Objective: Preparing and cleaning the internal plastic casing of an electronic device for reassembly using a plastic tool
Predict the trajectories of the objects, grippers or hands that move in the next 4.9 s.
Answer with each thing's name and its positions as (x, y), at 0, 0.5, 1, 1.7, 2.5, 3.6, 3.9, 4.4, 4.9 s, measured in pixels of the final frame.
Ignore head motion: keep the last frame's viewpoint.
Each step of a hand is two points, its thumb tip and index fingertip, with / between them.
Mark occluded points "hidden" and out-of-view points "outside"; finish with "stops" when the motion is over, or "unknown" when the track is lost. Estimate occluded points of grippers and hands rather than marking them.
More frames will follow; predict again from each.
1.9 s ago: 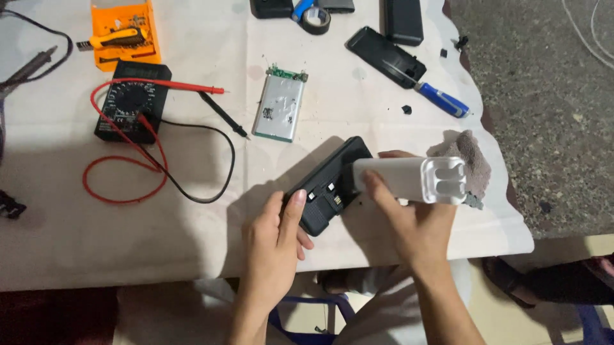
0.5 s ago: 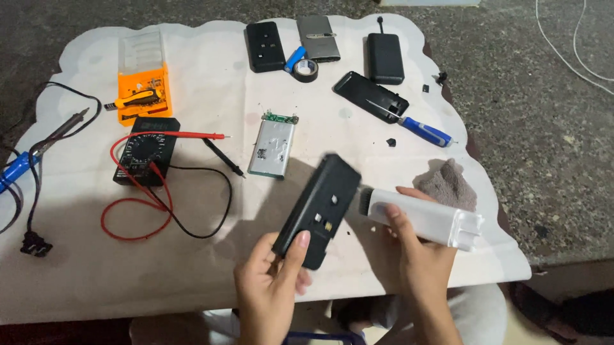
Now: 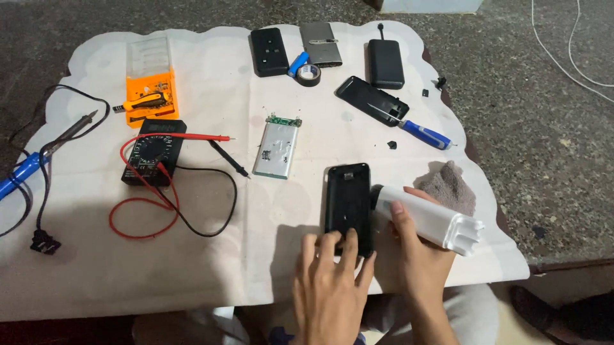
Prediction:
white plastic cleaning brush: (427, 219) (425, 217) (371, 181) (378, 187) (432, 180) (421, 174) (420, 175) (503, 193) (417, 203)
right hand: (398, 205)/(408, 194) (395, 202)/(410, 190) (347, 184)/(356, 166) (353, 189)/(358, 181) (399, 184)/(403, 175) (391, 198)/(393, 165) (394, 200)/(394, 167) (458, 205)/(475, 158) (386, 220)/(387, 198)

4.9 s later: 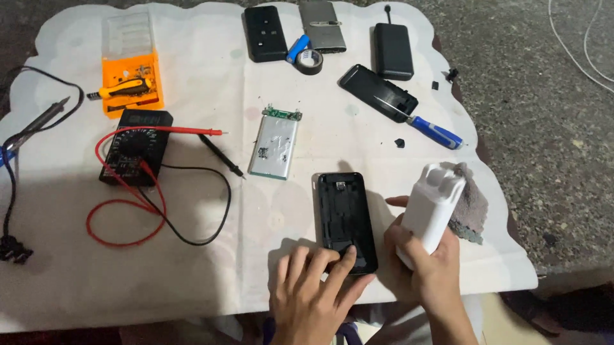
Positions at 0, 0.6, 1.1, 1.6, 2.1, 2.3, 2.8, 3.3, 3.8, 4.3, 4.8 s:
white plastic cleaning brush: (430, 213) (438, 226) (386, 154) (380, 163) (386, 206) (390, 213) (393, 170) (399, 219) (407, 241) (414, 245) (422, 251)
left hand: (373, 272)/(353, 253) (372, 270)/(354, 250) (374, 272)/(353, 252) (375, 274)/(353, 254) (364, 273)/(350, 262) (358, 274)/(345, 273) (375, 276)/(354, 257) (363, 270)/(349, 265) (350, 267)/(347, 265) (351, 266)/(351, 259) (361, 270)/(352, 257)
right hand: (395, 230)/(395, 205) (397, 237)/(390, 210) (353, 171)/(372, 182) (349, 178)/(382, 191) (355, 225)/(375, 239) (360, 230)/(389, 253) (356, 181)/(372, 198) (359, 232)/(386, 255) (365, 253)/(378, 264) (371, 252)/(385, 268) (377, 255)/(383, 254)

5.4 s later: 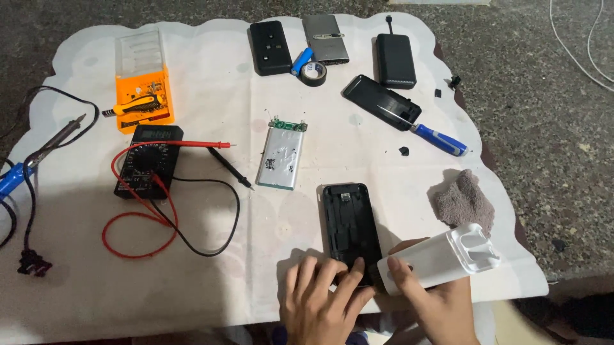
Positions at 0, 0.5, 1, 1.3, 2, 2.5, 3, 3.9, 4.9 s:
black plastic power bank casing: (351, 234) (353, 234) (350, 230) (353, 234) (364, 233) (356, 201) stops
white plastic cleaning brush: (436, 260) (445, 243) (433, 235) (436, 236) (432, 112) (389, 92) (380, 96) stops
left hand: (375, 278)/(361, 264) (384, 281)/(362, 265) (385, 282)/(363, 263) (384, 282)/(362, 264) (376, 215)/(354, 197) (379, 170)/(363, 164) (378, 169)/(363, 167) stops
right hand: (393, 262)/(397, 258) (406, 246)/(410, 245) (397, 241)/(397, 236) (401, 237)/(399, 232) (394, 118)/(406, 131) (365, 92)/(370, 108) (356, 97)/(364, 112) stops

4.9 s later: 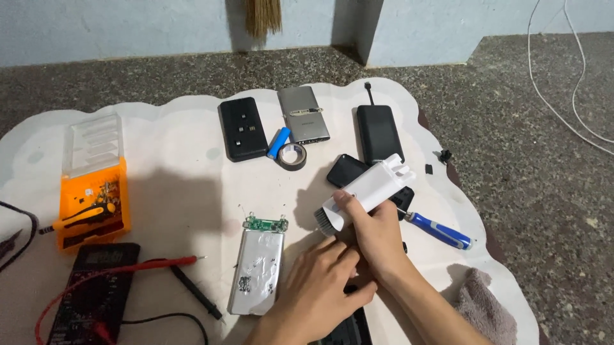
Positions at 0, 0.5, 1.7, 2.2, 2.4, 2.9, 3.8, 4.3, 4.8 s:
black plastic power bank casing: (351, 327) (345, 325) (339, 331) (327, 245) (330, 231) (319, 249) (315, 243) (314, 242) (326, 262)
white plastic cleaning brush: (366, 193) (384, 188) (417, 180) (424, 178) (436, 177) (405, 187) (399, 207) (390, 233) (382, 235)
left hand: (373, 283)/(352, 279) (368, 275)/(350, 271) (328, 310)/(338, 277) (303, 238)/(313, 231) (302, 230)/(310, 214) (300, 207)/(345, 216) (284, 204)/(326, 217) (287, 207)/(311, 199) (302, 220)/(337, 205)
right hand: (340, 194)/(351, 212) (355, 187)/(363, 202) (392, 174)/(396, 192) (401, 173)/(399, 186) (411, 170)/(400, 177) (378, 179)/(365, 189) (366, 208)/(355, 188) (334, 232)/(344, 201) (328, 234)/(337, 211)

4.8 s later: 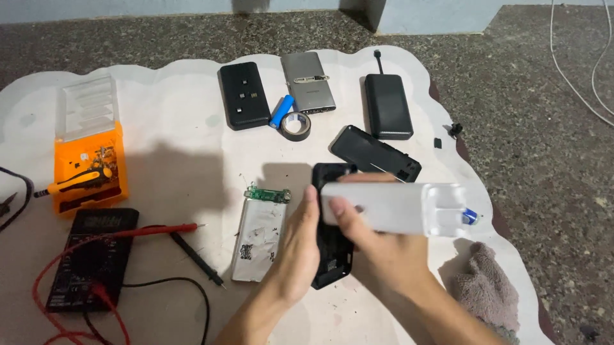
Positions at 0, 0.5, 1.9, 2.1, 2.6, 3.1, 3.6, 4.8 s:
black plastic power bank casing: (332, 235) (313, 212) (317, 209) (318, 212) (303, 207) (291, 201) (291, 199) (273, 190)
white plastic cleaning brush: (391, 208) (397, 203) (383, 198) (381, 200) (368, 214) (363, 221) (361, 223) (350, 226)
left hand: (308, 190)/(344, 177) (283, 181)/(317, 174) (291, 179)/(334, 188) (295, 182)/(325, 176) (278, 179)/(298, 162) (257, 171)/(317, 178) (256, 170)/(317, 179) (232, 172)/(302, 172)
right hand: (335, 205)/(345, 182) (337, 207)/(343, 183) (333, 191)/(342, 162) (332, 194)/(341, 168) (321, 209)/(322, 193) (316, 224)/(321, 202) (316, 227)/(321, 207) (304, 235)/(303, 214)

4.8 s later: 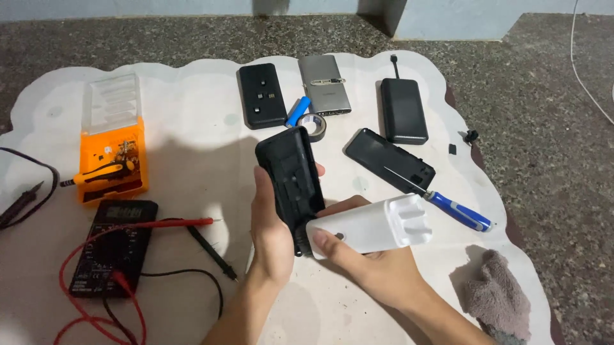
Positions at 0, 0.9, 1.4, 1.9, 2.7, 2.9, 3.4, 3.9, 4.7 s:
black plastic power bank casing: (292, 190) (287, 192) (293, 194) (290, 189) (334, 217) (316, 210) (323, 211) (324, 207) (328, 207)
white plastic cleaning brush: (365, 228) (376, 226) (382, 225) (358, 255) (414, 212) (383, 228) (392, 220) (408, 211) (413, 211)
left hand: (253, 171)/(319, 173) (243, 165)/(307, 157) (251, 164)/(321, 166) (253, 166)/(319, 173) (306, 182)/(350, 165) (291, 178)/(339, 170) (298, 180)/(339, 165) (290, 175)/(318, 162) (294, 171)/(306, 185)
right hand: (320, 235)/(319, 214) (544, 191)/(482, 155) (333, 229)/(333, 207) (309, 252)/(310, 228) (355, 201)/(368, 173) (334, 221)/(336, 198) (340, 215)/(343, 191) (356, 200)/(365, 179) (360, 198)/(366, 180)

